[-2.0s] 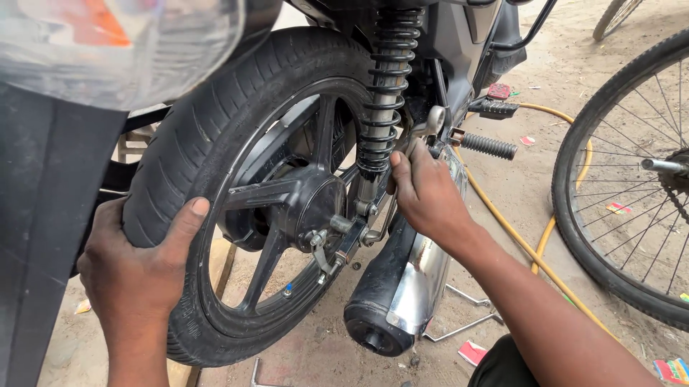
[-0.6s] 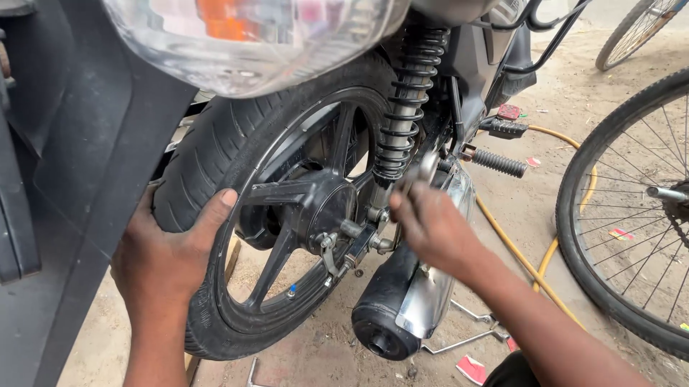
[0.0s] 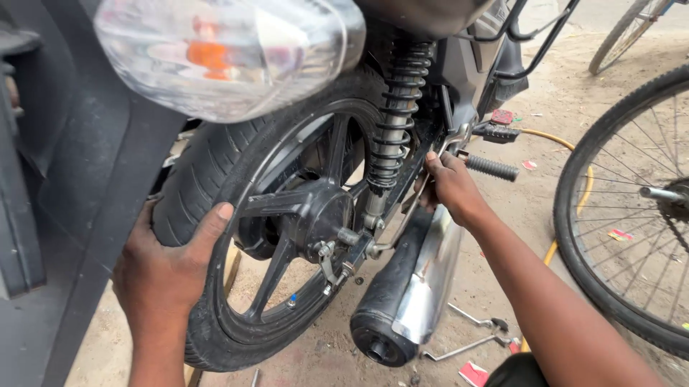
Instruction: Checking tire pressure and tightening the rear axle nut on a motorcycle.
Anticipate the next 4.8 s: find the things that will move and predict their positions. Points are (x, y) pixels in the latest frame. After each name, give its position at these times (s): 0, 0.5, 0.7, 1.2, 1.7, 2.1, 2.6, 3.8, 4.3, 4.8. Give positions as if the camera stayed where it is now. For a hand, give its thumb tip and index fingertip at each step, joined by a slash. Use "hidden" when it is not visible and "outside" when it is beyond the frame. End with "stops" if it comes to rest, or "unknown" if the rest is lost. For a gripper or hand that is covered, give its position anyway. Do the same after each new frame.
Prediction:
silver offset ring spanner: (424, 185) (371, 274) (425, 187) (423, 188) (379, 271) (421, 182) (404, 220) (428, 190) (373, 285) (464, 182)
left hand: (233, 208)/(179, 199) (230, 206)/(175, 201) (229, 207)/(176, 205) (227, 207)/(178, 209) (228, 206)/(172, 210) (227, 209)/(169, 210) (228, 208)/(174, 214) (232, 212)/(177, 209) (226, 208)/(175, 217) (228, 214)/(172, 213)
right hand: (432, 151)/(424, 167) (364, 281)/(363, 259) (436, 152)/(430, 169) (432, 153)/(427, 168) (373, 274)/(376, 267) (427, 155)/(423, 176) (390, 218)/(391, 228) (434, 151)/(428, 166) (369, 284)/(373, 281) (483, 145)/(472, 163)

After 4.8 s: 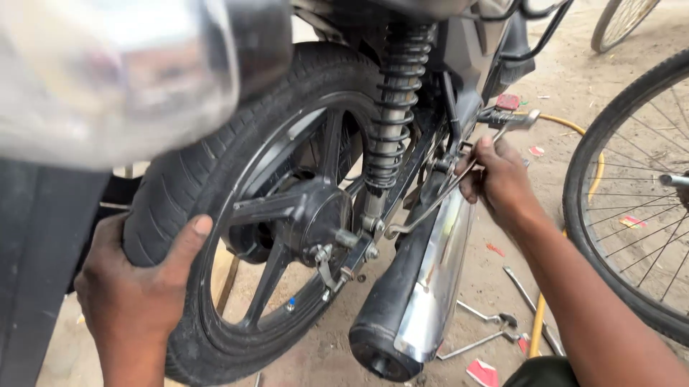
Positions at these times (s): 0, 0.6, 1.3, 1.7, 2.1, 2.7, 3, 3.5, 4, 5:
silver offset ring spanner: (465, 174) (346, 308) (420, 184) (354, 305) (349, 313) (419, 181) (363, 295) (433, 180) (363, 278) (425, 181)
left hand: (207, 221)/(149, 222) (197, 210)/(145, 220) (203, 212)/(149, 225) (197, 215)/(146, 224) (200, 217)/(144, 225) (205, 214)/(151, 225) (200, 212)/(146, 222) (199, 213)/(147, 225) (196, 215)/(141, 228) (202, 215)/(149, 228)
right hand: (484, 134)/(473, 153) (337, 319)/(335, 302) (427, 143)/(423, 165) (347, 322)/(351, 306) (334, 335)/(342, 313) (425, 142)/(421, 163) (355, 298)/(360, 288) (444, 148)/(439, 169) (358, 288)/(353, 289) (436, 138)/(426, 159)

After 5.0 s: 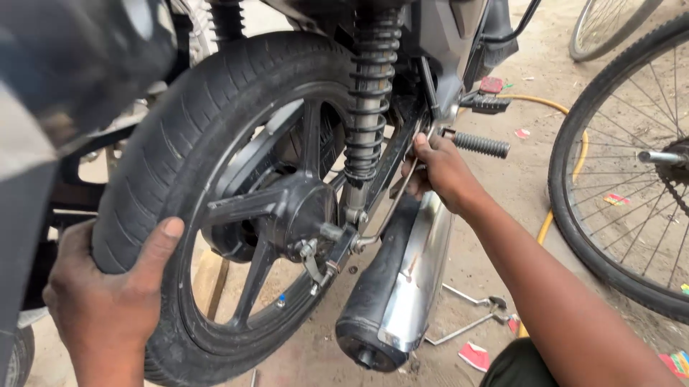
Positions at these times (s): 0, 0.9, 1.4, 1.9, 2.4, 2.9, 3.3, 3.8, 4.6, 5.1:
silver offset ring spanner: (410, 174) (409, 176) (340, 301) (409, 175) (366, 240) (348, 289) (414, 171) (407, 172) (340, 310) (334, 302)
left hand: (178, 222)/(124, 237) (180, 224)/(119, 233) (176, 221)/(122, 234) (175, 224)/(118, 240) (173, 223)/(121, 240) (171, 228)/(113, 241) (186, 224)/(126, 235) (180, 221)/(129, 233) (172, 226)/(111, 237) (168, 232)/(118, 247)
right hand: (420, 129)/(411, 152) (415, 131)/(407, 151) (335, 315)/(331, 301) (418, 136)/(411, 156) (356, 236)/(361, 239) (335, 299)/(340, 288) (426, 126)/(416, 153) (420, 120)/(411, 147) (320, 345)/(323, 324) (318, 335)/(318, 306)

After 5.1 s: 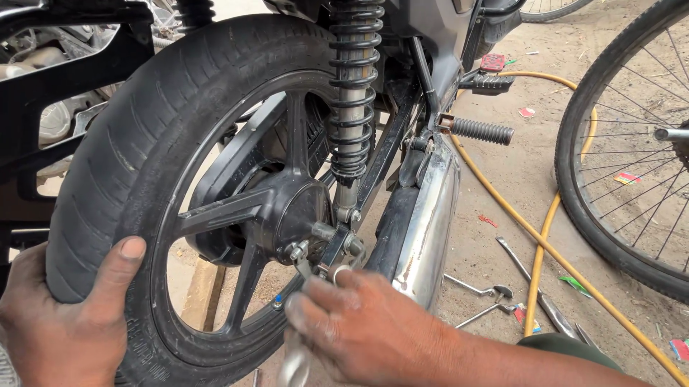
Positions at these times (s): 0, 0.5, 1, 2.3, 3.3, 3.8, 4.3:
silver offset ring spanner: (320, 312) (321, 309) (319, 313) (356, 223) (406, 169) (402, 167) (392, 156)
left hand: (138, 243)/(89, 260) (137, 242)/(86, 261) (129, 249)/(85, 258) (119, 250)/(77, 247) (152, 236)/(94, 251) (151, 235)/(99, 255) (145, 234)/(93, 258)
right hand: (302, 349)/(303, 317) (313, 339)/(304, 311) (302, 349)/(309, 319) (334, 227)/(344, 223) (419, 120)/(409, 143) (410, 120)/(400, 142) (392, 109)/(392, 138)

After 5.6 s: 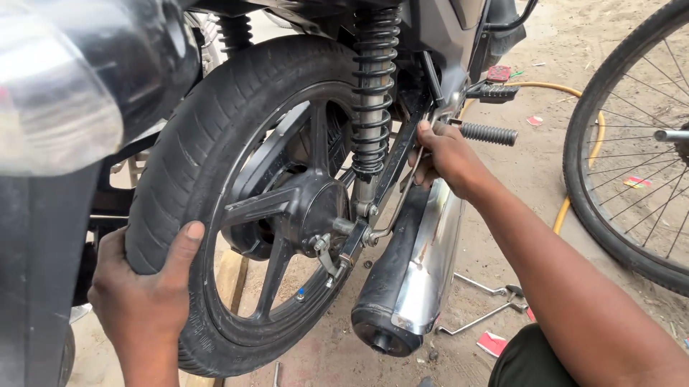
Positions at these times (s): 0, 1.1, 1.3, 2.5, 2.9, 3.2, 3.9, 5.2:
silver offset ring spanner: (415, 169) (417, 175) (417, 169) (348, 287) (359, 276) (440, 147) (359, 250) (350, 250)
left hand: (198, 225)/(149, 237) (212, 238)/(157, 241) (219, 228)/(127, 232) (333, 254)/(332, 247) (353, 318)/(342, 308) (518, 87)/(456, 97) (411, 236)/(360, 177) (377, 242)/(372, 207)
right hand: (422, 119)/(416, 142) (423, 131)/(414, 150) (428, 123)/(421, 146) (345, 308)/(351, 273) (361, 286)/(358, 261) (408, 186)/(411, 167) (369, 262)/(360, 249) (366, 261)/(359, 257)

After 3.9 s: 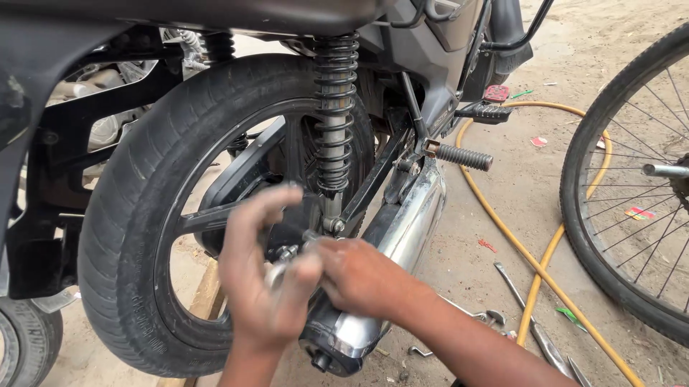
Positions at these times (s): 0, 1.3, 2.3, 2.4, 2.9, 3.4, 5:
silver offset ring spanner: (301, 263) (293, 262) (392, 181) (360, 200) (299, 243) (384, 181) (417, 141)
left hand: (315, 257)/(290, 195) (286, 260)/(309, 223) (438, 120)/(409, 119) (399, 130)/(375, 120) (269, 255)/(299, 218) (469, 138)/(410, 135) (425, 128)/(386, 144)
right hand: (326, 274)/(319, 261) (321, 273)/(316, 268) (363, 204)/(360, 200) (348, 217)/(342, 213) (315, 272)/(323, 263) (348, 229)/(346, 205) unknown

